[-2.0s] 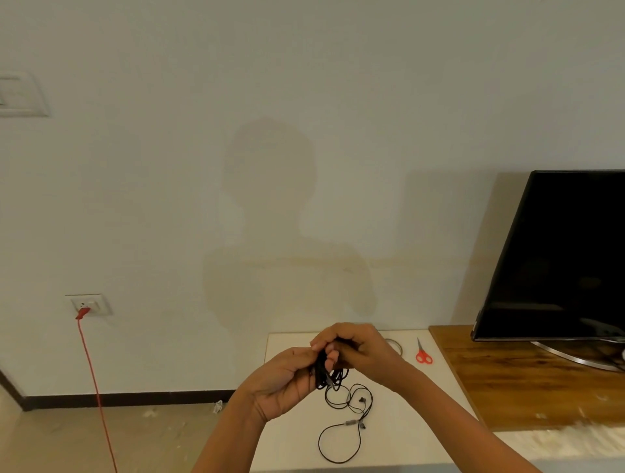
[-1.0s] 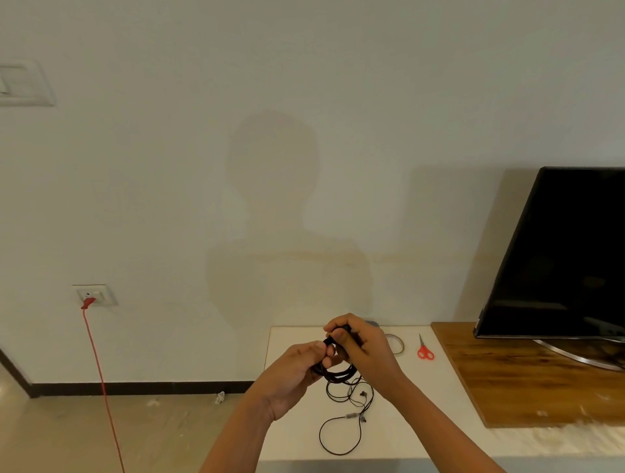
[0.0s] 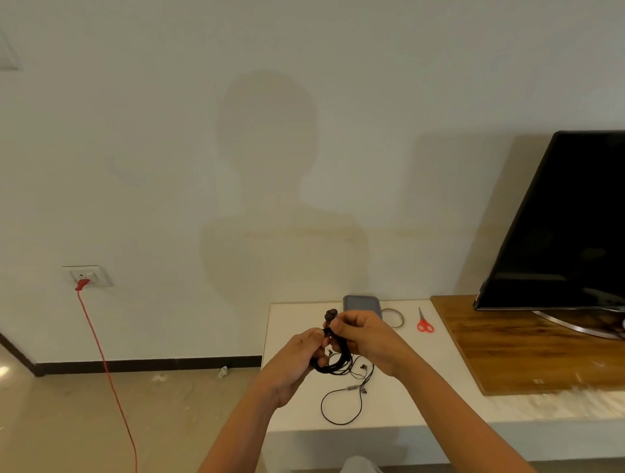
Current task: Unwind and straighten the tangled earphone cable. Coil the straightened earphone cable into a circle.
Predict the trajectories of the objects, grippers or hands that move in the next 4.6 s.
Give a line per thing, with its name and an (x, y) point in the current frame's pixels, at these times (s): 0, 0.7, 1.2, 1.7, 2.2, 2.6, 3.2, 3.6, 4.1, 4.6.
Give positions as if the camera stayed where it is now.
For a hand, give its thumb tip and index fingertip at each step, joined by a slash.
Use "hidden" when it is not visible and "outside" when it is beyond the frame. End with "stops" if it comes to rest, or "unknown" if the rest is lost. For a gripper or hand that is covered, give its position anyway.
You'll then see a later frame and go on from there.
black earphones: (333, 349) (337, 321) (334, 319) (329, 323) (339, 326) (322, 326) (323, 339) (317, 354) (317, 367) (324, 357)
thin roll of tape: (392, 318) (392, 318) (392, 318) (375, 340) (364, 360) (348, 357) (344, 356) (342, 361) (359, 372) (358, 370)
left hand: (321, 332)/(327, 347) (327, 317)/(332, 319) (325, 316)/(330, 318) (322, 321)/(328, 326) (350, 332)/(351, 331) (347, 337)/(336, 335) (331, 338)/(327, 355) (325, 349)/(328, 370) (319, 350)/(328, 356) (342, 353)/(341, 364)
right hand: (333, 321)/(325, 327) (394, 348)/(390, 342) (392, 339)/(394, 334) (382, 328)/(377, 331) (369, 343)/(356, 337) (351, 342)/(341, 334) (344, 351)/(339, 341) (344, 355)/(343, 349) stops

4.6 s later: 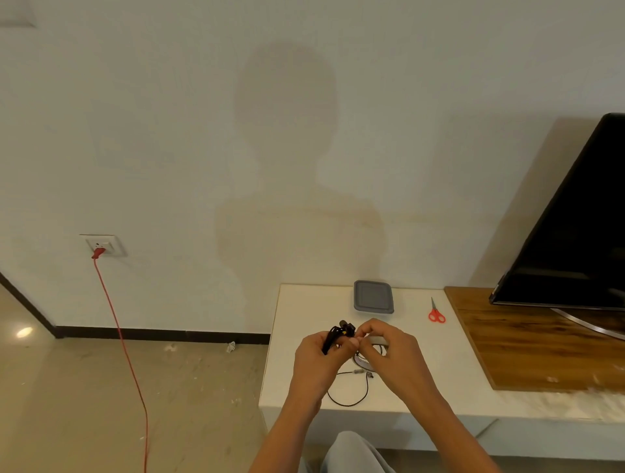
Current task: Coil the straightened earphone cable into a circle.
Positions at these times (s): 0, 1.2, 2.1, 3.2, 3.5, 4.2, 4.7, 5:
black earphones: (336, 338) (343, 359) (338, 355) (339, 339) (342, 336) (353, 346) (354, 350) (354, 354)
thin roll of tape: (370, 354) hidden (362, 301) (373, 298) (380, 300) (384, 306) (383, 311) (384, 313)
left hand: (356, 335)/(353, 346) (332, 347)/(353, 347) (348, 344)/(358, 347) (333, 329)/(352, 324) (333, 325)/(354, 321) (346, 332)/(358, 334) (344, 331)/(362, 333) (343, 327)/(364, 335)
right hand: (354, 337)/(356, 336) (353, 325)/(351, 326) (354, 343)/(338, 336) (358, 334)/(347, 323) (361, 342)/(345, 320) (356, 337)/(355, 320) (353, 340)/(353, 323) (354, 342)/(353, 327)

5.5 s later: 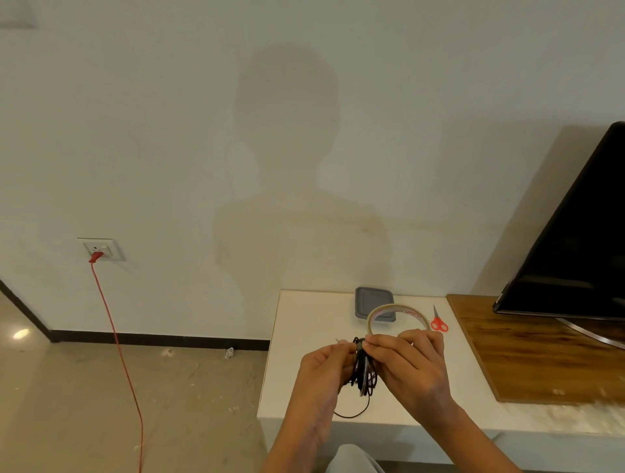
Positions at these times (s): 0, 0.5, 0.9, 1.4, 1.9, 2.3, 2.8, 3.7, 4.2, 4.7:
black earphones: (363, 368) (366, 368) (364, 364) (368, 370) (370, 381) (366, 369) (353, 350) (357, 350) (361, 361) (360, 362)
thin roll of tape: (398, 327) (397, 322) (396, 320) (391, 322) (377, 320) (373, 313) (375, 307) (391, 329) stops
red-handled scissors: (437, 321) (437, 321) (437, 321) (437, 321) (437, 321) (437, 321) (437, 321) (437, 321) (437, 321) (440, 351)
left hand: (347, 340)/(370, 348) (359, 355)/(368, 356) (355, 343)/(371, 349) (352, 348)/(367, 356) (355, 358)/(365, 368) (352, 358)/(362, 363) (351, 347)/(359, 348) (363, 351)/(363, 358) (371, 361)/(369, 367) (368, 364)/(365, 371)
right hand: (365, 351)/(366, 338) (361, 352)/(363, 338) (360, 349)/(362, 335) (361, 359)/(357, 347) (362, 361)/(366, 358) (370, 361)/(366, 359) (368, 355)/(371, 348) (392, 381)/(395, 372) (414, 340)/(414, 335) (439, 361)/(449, 362)

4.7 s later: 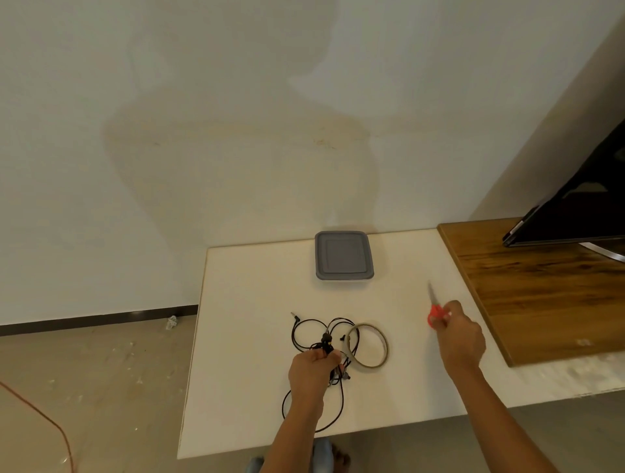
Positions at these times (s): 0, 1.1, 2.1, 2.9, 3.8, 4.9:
black earphones: (327, 353) (335, 356) (328, 356) (331, 355) (333, 357) (299, 360)
red-handled scissors: (436, 308) (357, 377) (358, 385) (362, 394) (362, 379) (428, 364)
left hand: (338, 353)/(335, 368) (344, 351)/(342, 368) (337, 348)/(341, 355) (339, 350)/(346, 357) (340, 352)/(347, 357) (314, 351)/(331, 353)
right hand: (434, 323)/(447, 322) (354, 375)/(343, 387) (360, 394)/(340, 399) (363, 398)/(342, 406) (358, 389)/(343, 381) (302, 396)/(328, 341)

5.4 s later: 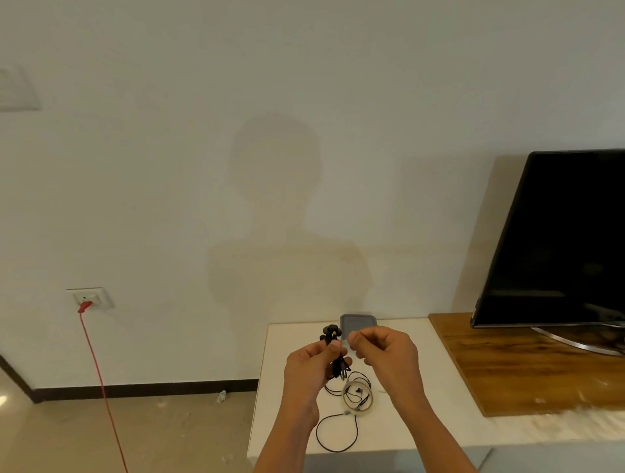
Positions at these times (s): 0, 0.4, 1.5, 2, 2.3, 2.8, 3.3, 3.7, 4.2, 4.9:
black earphones: (335, 354) (336, 358) (332, 368) (335, 366) (334, 377) (334, 375) (337, 366) (342, 366) (335, 358) (329, 368)
left hand: (340, 344)/(346, 346) (333, 358)/(340, 351) (330, 364)/(337, 358) (334, 370)/(336, 360) (333, 384)/(330, 376) (333, 371)/(340, 373) (335, 372)/(340, 367) (339, 375)/(346, 369) (333, 373)/(339, 380) (327, 377)/(329, 375)
right hand: (351, 335)/(349, 339) (338, 343)/(336, 357) (331, 363)/(325, 366) (335, 361)/(325, 368) (334, 374)/(326, 378) (339, 374)/(331, 374) (347, 362)/(340, 368) (345, 367)/(340, 362) (332, 381)/(332, 379) (331, 378)/(329, 375)

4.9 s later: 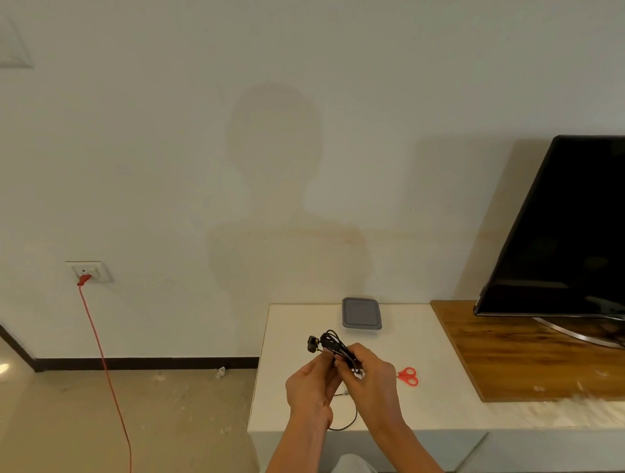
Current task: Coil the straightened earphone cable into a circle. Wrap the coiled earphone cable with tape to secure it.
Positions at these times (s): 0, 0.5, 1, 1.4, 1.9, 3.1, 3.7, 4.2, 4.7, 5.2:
black earphones: (335, 350) (340, 349) (335, 361) (328, 369) (322, 367) (289, 378) stops
black earphones with silver remote: (345, 398) (345, 398) (345, 398) (345, 398) (345, 398) (345, 398) (344, 386) (355, 348) (347, 336) (342, 343)
thin roll of tape: (357, 381) (357, 381) (357, 381) (357, 381) (357, 381) (371, 370) (436, 378) stops
left hand: (333, 359)/(336, 357) (324, 360)/(331, 359) (326, 363)/(329, 368) (318, 372)/(320, 382) (302, 355)/(309, 364) (340, 398)/(335, 391) (339, 441)/(338, 428) (339, 338)/(337, 349) (303, 299)/(304, 314) (314, 288)/(317, 297)
right hand: (338, 360)/(336, 357) (338, 362)/(337, 359) (330, 369)/(332, 364) (322, 377)/(328, 370) (319, 369)/(318, 371) (383, 376)/(385, 377) (432, 383)/(446, 388) (378, 323)/(372, 321) (418, 276)/(412, 276) (397, 275)/(389, 280)

